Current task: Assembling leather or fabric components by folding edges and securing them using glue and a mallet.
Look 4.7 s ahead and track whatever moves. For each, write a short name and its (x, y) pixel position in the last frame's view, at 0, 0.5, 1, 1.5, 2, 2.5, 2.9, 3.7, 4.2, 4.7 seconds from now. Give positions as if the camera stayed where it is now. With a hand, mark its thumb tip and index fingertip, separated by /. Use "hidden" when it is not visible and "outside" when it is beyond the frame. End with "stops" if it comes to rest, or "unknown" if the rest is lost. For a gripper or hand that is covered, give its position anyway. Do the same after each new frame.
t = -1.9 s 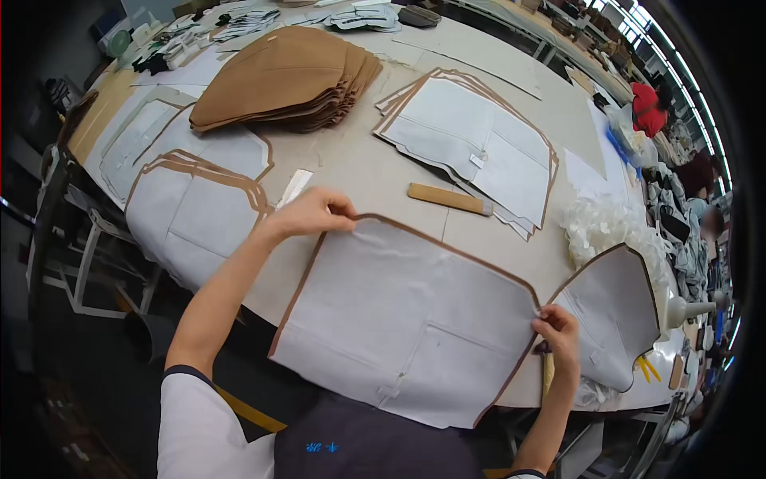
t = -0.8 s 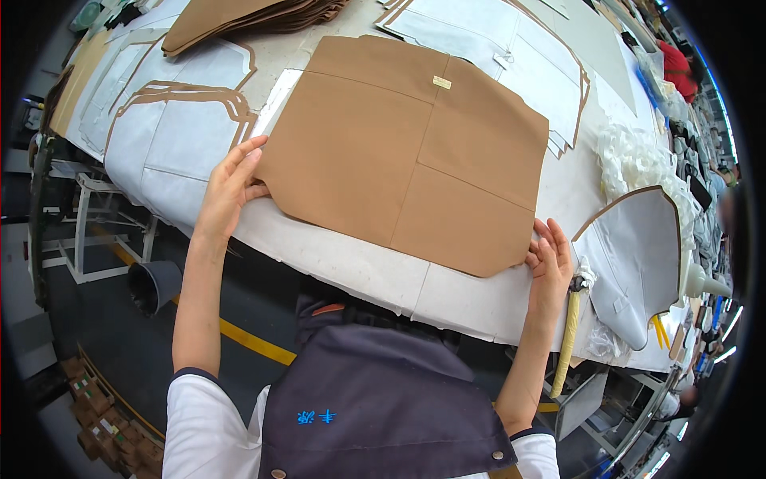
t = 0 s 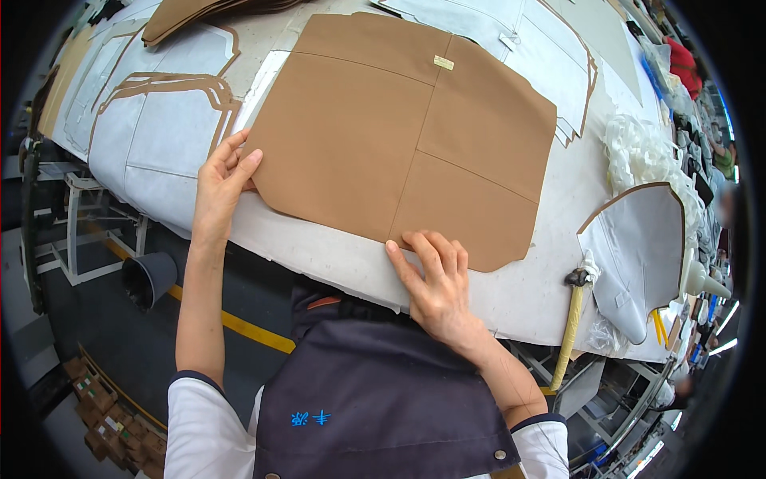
brown leather panel with white backing: (405, 140) (400, 139) (405, 139) outside outside outside outside stops
brown leather panel with white backing: (509, 26) (509, 26) (509, 26) (509, 26) (509, 26) (509, 26) (509, 26) (561, 28) outside (561, 246)
left hand: (256, 152)/(253, 130) (252, 150)/(249, 130) (260, 137)/(260, 119) (122, 26)/(116, 19) (141, 33)/(140, 30) (129, 53)/(128, 46) (376, 29)/(382, 27) (439, 4)/(439, 21) outside (248, 231)/(274, 189)
right hand: (417, 274)/(395, 244) (466, 255)/(462, 220) (533, 207)/(530, 201) outside outside outside unknown

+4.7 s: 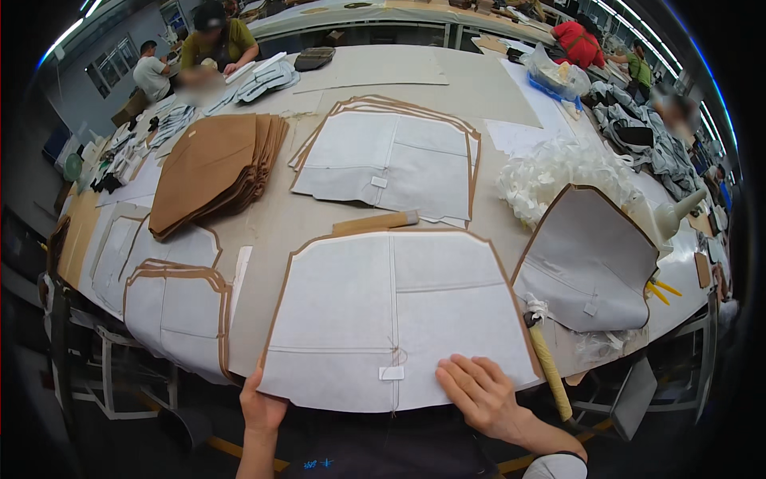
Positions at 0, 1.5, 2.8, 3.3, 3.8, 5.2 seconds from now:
brown leather panel with white backing: (395, 321) (394, 346) (395, 327) stops
left hand: (255, 365)/(269, 340) (392, 272)/(393, 269) (379, 279)/(393, 270) (372, 280)/(386, 269) (380, 281)/(393, 272) (378, 280)/(397, 267)
right hand: (460, 389)/(445, 370) (408, 272)/(408, 268) (419, 287)/(406, 271) (416, 289)/(405, 273) (416, 290)/(409, 274) (424, 285)/(411, 269)

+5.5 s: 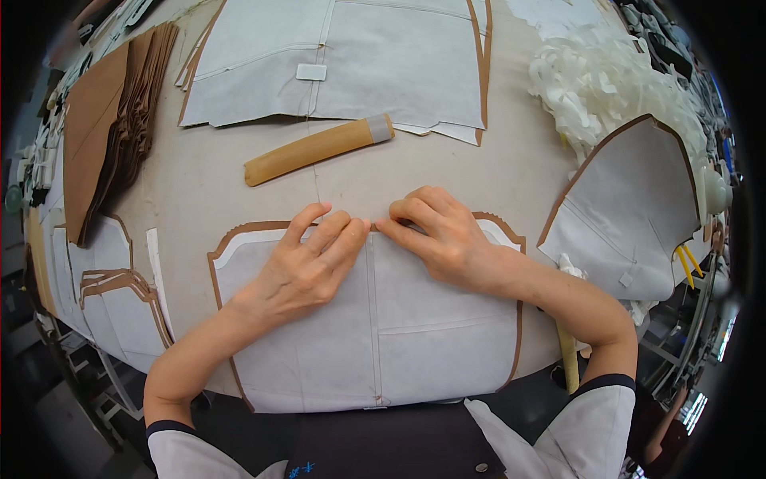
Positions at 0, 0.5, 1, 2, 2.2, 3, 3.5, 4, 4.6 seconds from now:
brown leather panel with white backing: (371, 317) (373, 322) (376, 324) (377, 325) (374, 324) (386, 324) (387, 326) (383, 325) (377, 320)
left hand: (343, 249)/(356, 228) (354, 247)/(360, 220) (352, 248)/(367, 218) (486, 233)/(497, 221) (489, 232)/(498, 227) (475, 233)/(498, 244) (474, 232)/(498, 233) (449, 254)/(472, 240) (449, 270)/(469, 244)
right hand: (407, 240)/(382, 222) (391, 240)/(374, 219) (437, 234)/(421, 216) (508, 243)/(509, 232) (508, 239)/(510, 233) (510, 257)/(508, 249) (512, 261)/(508, 238) (504, 250)/(499, 225) (510, 263)/(507, 236)

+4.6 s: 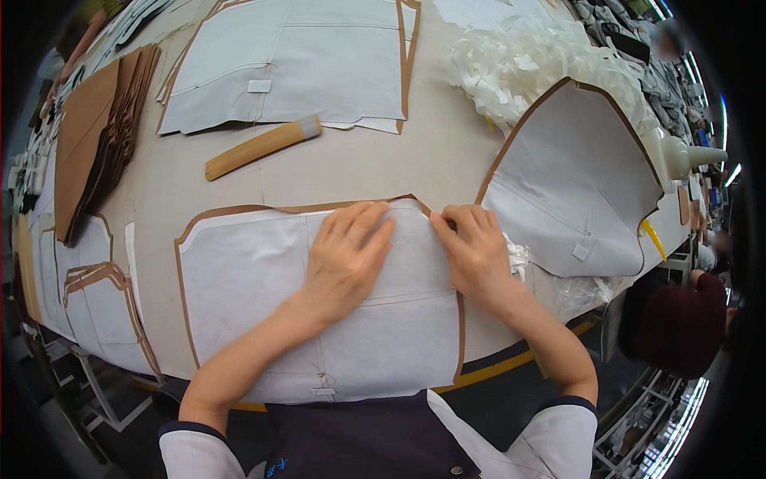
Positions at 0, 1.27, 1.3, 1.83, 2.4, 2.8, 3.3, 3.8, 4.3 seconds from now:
flat wooden folding tool with grey tape: (262, 146) (488, 193) (499, 202) (489, 193) (469, 170) (454, 154) (423, 144) (385, 144) (362, 121)
left hand: (385, 251)/(397, 222) (358, 265)/(369, 238) (367, 267)/(379, 240) (405, 266)/(411, 232) (404, 274)/(412, 237) (405, 276)/(412, 238) (406, 273)/(403, 239) (407, 279)/(398, 244) (391, 273)/(392, 237)
right hand: (447, 243)/(438, 215) (458, 206)/(448, 172) (471, 219)/(462, 187) (464, 222)/(448, 204) (455, 207)/(437, 199) (457, 201)/(424, 194) (421, 198)/(415, 196) (391, 200)/(380, 194) (329, 117)/(323, 101)

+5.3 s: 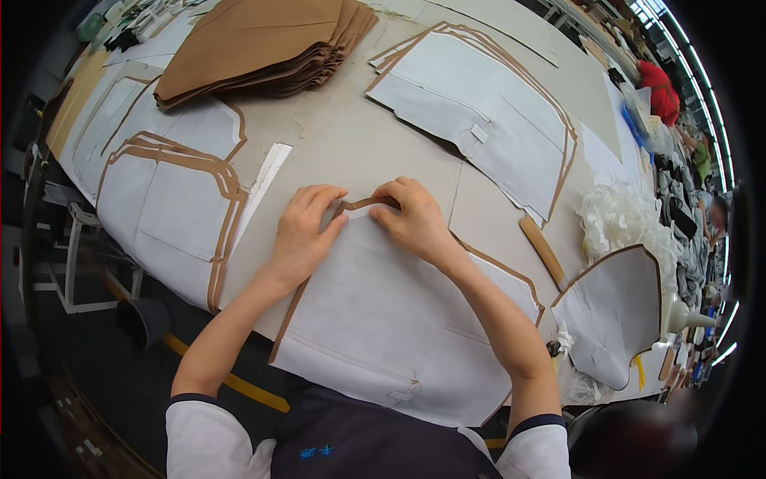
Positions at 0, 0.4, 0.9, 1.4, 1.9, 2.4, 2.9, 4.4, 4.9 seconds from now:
brown leather panel with white backing: (407, 317) (393, 316) (390, 307) (393, 305) (390, 303) (389, 294) (397, 291) (428, 321) (435, 322)
left hand: (338, 219)/(341, 190) (339, 241)/(343, 217) (338, 244)/(342, 217) (334, 241)/(344, 209) (337, 230)/(341, 208) (336, 233)/(351, 211) (335, 231)/(358, 208) (371, 229)/(394, 213) (419, 261)/(445, 241)
right hand: (375, 209)/(376, 198) (360, 212)/(357, 209) (371, 220)/(356, 216) (371, 214)/(363, 209) (376, 218)/(363, 211) (381, 221)/(365, 200) (405, 223)/(404, 212) (459, 266)/(454, 245) (472, 272)/(474, 258)

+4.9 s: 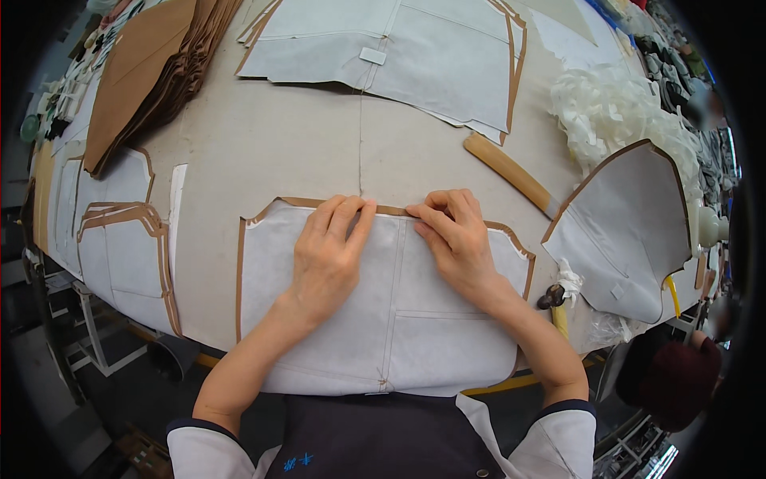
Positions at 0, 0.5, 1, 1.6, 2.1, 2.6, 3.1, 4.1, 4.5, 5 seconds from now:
brown leather panel with white backing: (385, 299) (388, 300) (388, 300) (388, 302) (389, 303) (388, 301) (388, 302) (386, 305) (377, 305) (358, 295)
flat wooden folding tool with grey tape: (512, 175) (512, 175) (512, 175) (512, 175) (512, 175) (512, 175) (512, 175) (510, 173) (474, 157) (362, 148)
left hand: (350, 232)/(369, 200) (368, 243)/(389, 210) (355, 239)/(390, 212) (356, 235)/(391, 212) (356, 236)/(394, 213) (357, 236)/(393, 213) (361, 241)/(391, 214) (370, 245)/(396, 219) (328, 273)/(339, 244) (324, 261)/(308, 223)
right hand: (422, 225)/(415, 210) (424, 234)/(410, 211) (421, 225)/(407, 212) (424, 237)/(412, 223) (420, 239)/(415, 225) (421, 240)/(407, 214) (421, 239)/(405, 215) (501, 212)/(496, 194) (465, 165)/(459, 136) (361, 183)/(328, 186)

